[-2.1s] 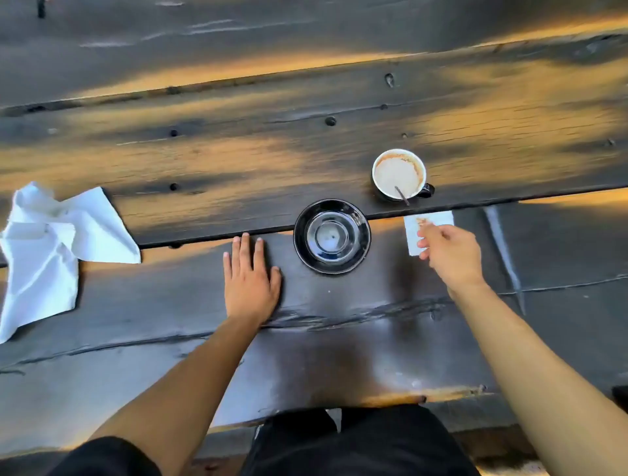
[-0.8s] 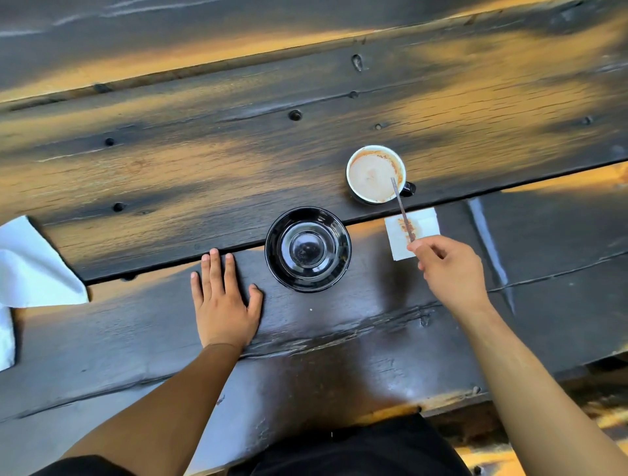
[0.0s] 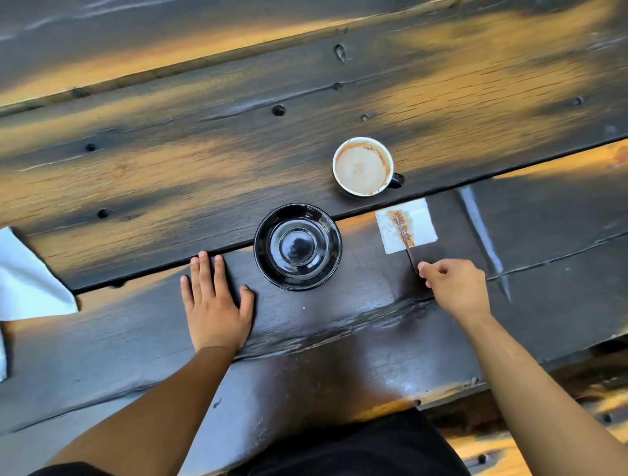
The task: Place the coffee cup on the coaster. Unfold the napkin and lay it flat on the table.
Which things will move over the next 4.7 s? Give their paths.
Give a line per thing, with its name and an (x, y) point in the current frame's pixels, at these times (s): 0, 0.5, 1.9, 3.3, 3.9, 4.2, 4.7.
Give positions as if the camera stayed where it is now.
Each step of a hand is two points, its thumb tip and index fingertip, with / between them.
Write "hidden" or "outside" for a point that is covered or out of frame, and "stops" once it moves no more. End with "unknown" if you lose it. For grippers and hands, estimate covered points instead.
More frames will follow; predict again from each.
black coffee cup: (363, 168) (363, 168) (303, 239) (297, 244) stops
left hand: (239, 287)/(212, 259) (240, 287)/(213, 259) (241, 285)/(212, 257) (241, 286)/(212, 258) (240, 288)/(214, 260) (244, 355)/(224, 322) (239, 463)/(228, 418)
right hand: (424, 258)/(424, 280) (404, 171)/(392, 180) (343, 235)/(349, 257) (336, 227)/(333, 241) (357, 267)/(356, 286) (352, 312)/(361, 333) (344, 402)/(353, 413)

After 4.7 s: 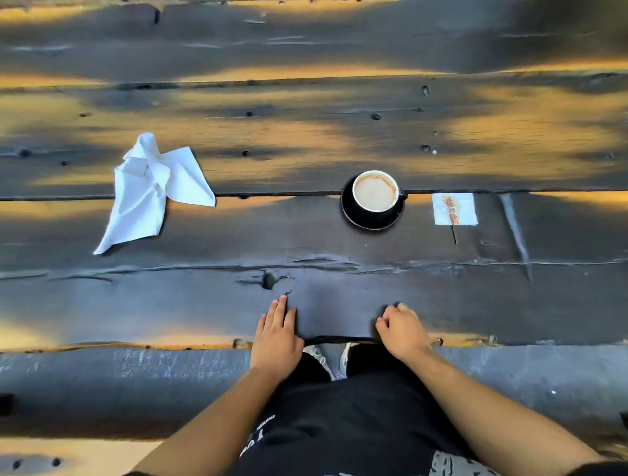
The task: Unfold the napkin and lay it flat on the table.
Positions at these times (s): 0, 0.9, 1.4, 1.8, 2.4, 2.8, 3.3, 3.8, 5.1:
white cloth napkin: (152, 188) (152, 188) (152, 188) (152, 188) (152, 188) (152, 188) (152, 188) (161, 195) (101, 133)
left hand: (295, 336)/(291, 307) (234, 397)/(235, 408) (168, 376)/(167, 386) (154, 373)/(152, 380) (92, 323)/(95, 332) (76, 305)/(77, 314) (90, 214)/(93, 213) (131, 152)/(138, 148) outside
right hand: (382, 318)/(387, 329) (365, 363)/(368, 375) (300, 368)/(297, 379) (286, 358)/(283, 371) (242, 342)/(256, 347) (186, 313)/(188, 325) (205, 226)/(209, 222) (207, 202)/(213, 195) (159, 28)/(153, 34)

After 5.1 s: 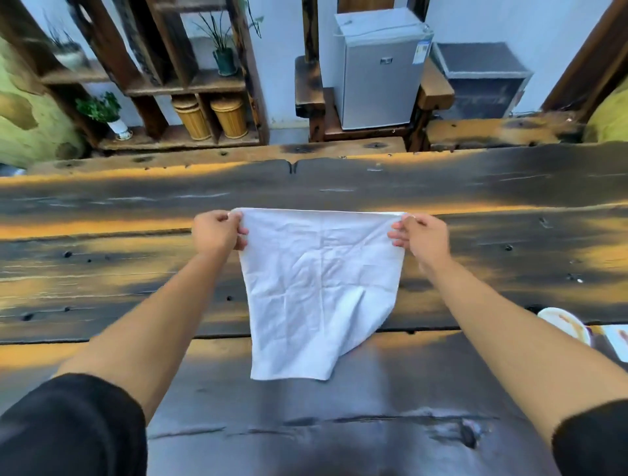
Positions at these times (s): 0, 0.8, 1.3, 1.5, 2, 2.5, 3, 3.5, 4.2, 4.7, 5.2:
white cloth napkin: (317, 287) (317, 293) (328, 359) (328, 364) (333, 365) stops
left hand: (236, 209)/(240, 222) (226, 343)/(227, 342) (241, 454)/(236, 468) (243, 462)/outside (246, 392)/(245, 392) (272, 312)/(266, 296) (274, 309)/(265, 290) (277, 310)/(266, 290) (276, 310)/(266, 290) (276, 308)/(267, 290) (268, 339)/(265, 320)
right hand: (407, 214)/(401, 218) (410, 333)/(412, 322) (421, 452)/(419, 448) (421, 458)/(421, 458) (382, 392)/(382, 383) (285, 310)/(287, 294) (284, 306)/(290, 288) (358, 299)/(366, 280) (325, 305)/(328, 286) (355, 301)/(361, 282) (274, 333)/(276, 313)

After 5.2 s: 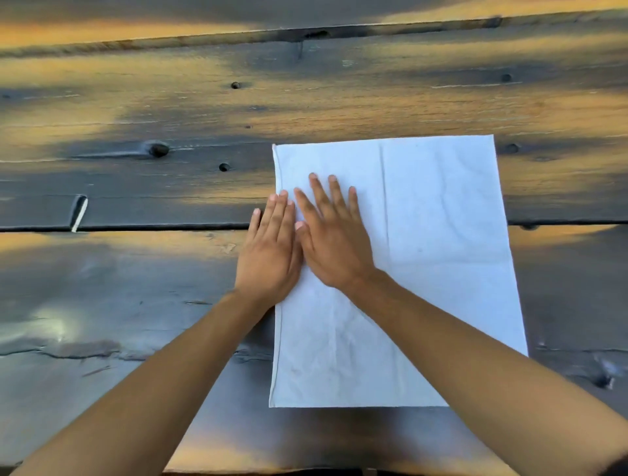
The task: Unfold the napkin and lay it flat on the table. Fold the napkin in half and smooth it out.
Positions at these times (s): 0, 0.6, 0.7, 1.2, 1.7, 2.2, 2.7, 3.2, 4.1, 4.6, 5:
left hand: (294, 234)/(286, 202) (302, 241)/(282, 205) (302, 242)/(283, 204) (302, 241)/(283, 205) (303, 242)/(284, 206) (309, 291)/(298, 250) (311, 296)/(297, 255) (298, 310)/(287, 271) (308, 332)/(292, 291) (329, 294)/(306, 253) (318, 261)/(297, 234)
right hand: (303, 224)/(303, 192) (437, 231)/(456, 194) (446, 227)/(465, 192) (320, 242)/(321, 210) (444, 236)/(455, 203) (325, 274)/(331, 237) (426, 301)/(433, 263) (371, 308)/(379, 269) (465, 333)/(474, 294) (431, 286)/(439, 246) (456, 251)/(465, 222)

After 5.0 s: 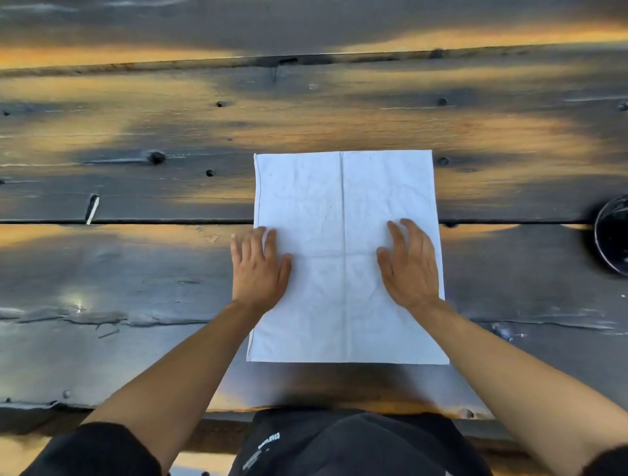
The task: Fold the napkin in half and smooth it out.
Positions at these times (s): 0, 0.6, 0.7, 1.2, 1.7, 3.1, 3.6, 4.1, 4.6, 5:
white cloth napkin: (345, 255) (345, 255) (344, 254) (344, 250) (343, 246) (343, 287) stops
left hand: (282, 250)/(267, 229) (261, 161)/(258, 154) (262, 160)/(259, 155) (260, 152)/(251, 147) (233, 161)/(230, 167) (246, 337)/(244, 340) (248, 336)/(248, 340) (249, 296)/(244, 271) (267, 268)/(260, 241) (273, 270)/(259, 239)
right hand: (390, 243)/(399, 221) (423, 162)/(424, 141) (421, 161)/(424, 143) (432, 145)/(435, 147) (456, 157)/(450, 164) (442, 336)/(443, 329) (446, 331)/(442, 331) (368, 282)/(375, 265) (276, 266)/(276, 240) (331, 262)/(342, 232)

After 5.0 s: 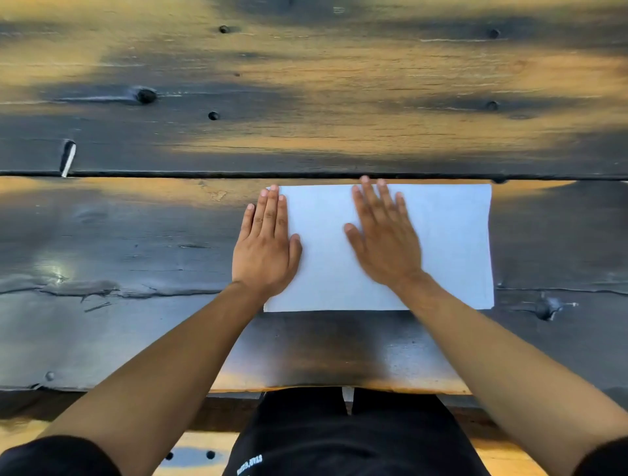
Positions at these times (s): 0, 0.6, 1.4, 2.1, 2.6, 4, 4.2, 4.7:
left hand: (292, 233)/(275, 197) (293, 232)/(277, 196) (294, 232)/(279, 196) (294, 232)/(279, 196) (285, 250)/(270, 213) (297, 223)/(275, 185) (295, 224)/(275, 185) (305, 257)/(316, 242)
right hand: (360, 224)/(372, 188) (361, 220)/(378, 187) (431, 223)/(447, 192) (408, 250)/(414, 217) (371, 253)/(380, 221) (440, 211)/(456, 179) (445, 209)/(458, 179) (486, 205)/(489, 173)

